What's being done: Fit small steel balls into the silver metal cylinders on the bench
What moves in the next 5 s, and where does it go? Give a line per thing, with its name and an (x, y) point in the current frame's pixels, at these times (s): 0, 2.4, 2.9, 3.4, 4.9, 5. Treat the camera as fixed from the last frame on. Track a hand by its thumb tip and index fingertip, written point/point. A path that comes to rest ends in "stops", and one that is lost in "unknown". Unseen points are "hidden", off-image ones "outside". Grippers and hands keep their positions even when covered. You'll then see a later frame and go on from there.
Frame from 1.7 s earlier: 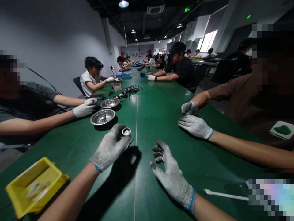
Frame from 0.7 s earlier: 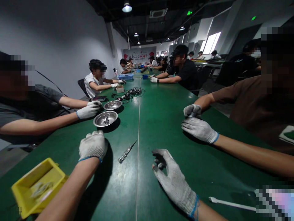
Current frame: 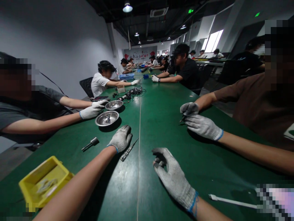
left hand: (131, 134)/(130, 127) (139, 101)/(132, 99) (139, 101)/(134, 99) (142, 108)/(141, 105) (138, 134)/(149, 135) (137, 134)/(149, 135)

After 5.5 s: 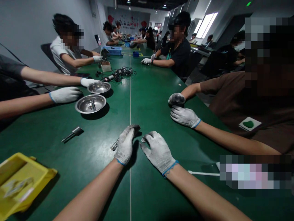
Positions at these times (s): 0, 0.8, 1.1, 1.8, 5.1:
small silver bearing rings: (143, 140) (146, 138) (153, 135) hidden hidden
left hand: (135, 128)/(138, 127) (137, 129)/(140, 129) (136, 129)/(139, 129) (137, 129)/(139, 129) (128, 98)/(126, 95)
right hand: (142, 142)/(143, 140) (146, 140)/(144, 140) (153, 133)/(154, 131) unknown

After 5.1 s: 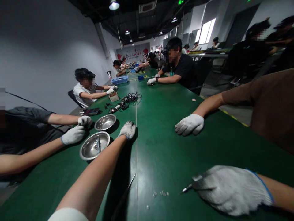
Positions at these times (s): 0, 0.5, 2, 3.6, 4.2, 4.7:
left hand: (136, 126)/(134, 122) (148, 155)/(144, 148) (141, 206)/(145, 190) (129, 149)/(135, 144) (128, 118)/(123, 117) (137, 129)/(133, 125)

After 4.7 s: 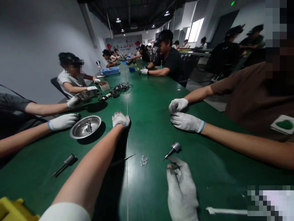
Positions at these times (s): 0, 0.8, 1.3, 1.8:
left hand: (127, 115)/(124, 112) (147, 150)/(143, 138) (137, 145)/(143, 138) (146, 154)/(147, 156)
right hand: (167, 164)/(168, 156) (170, 159)/(169, 152) (166, 148)/(174, 138) (169, 151)/(168, 144)

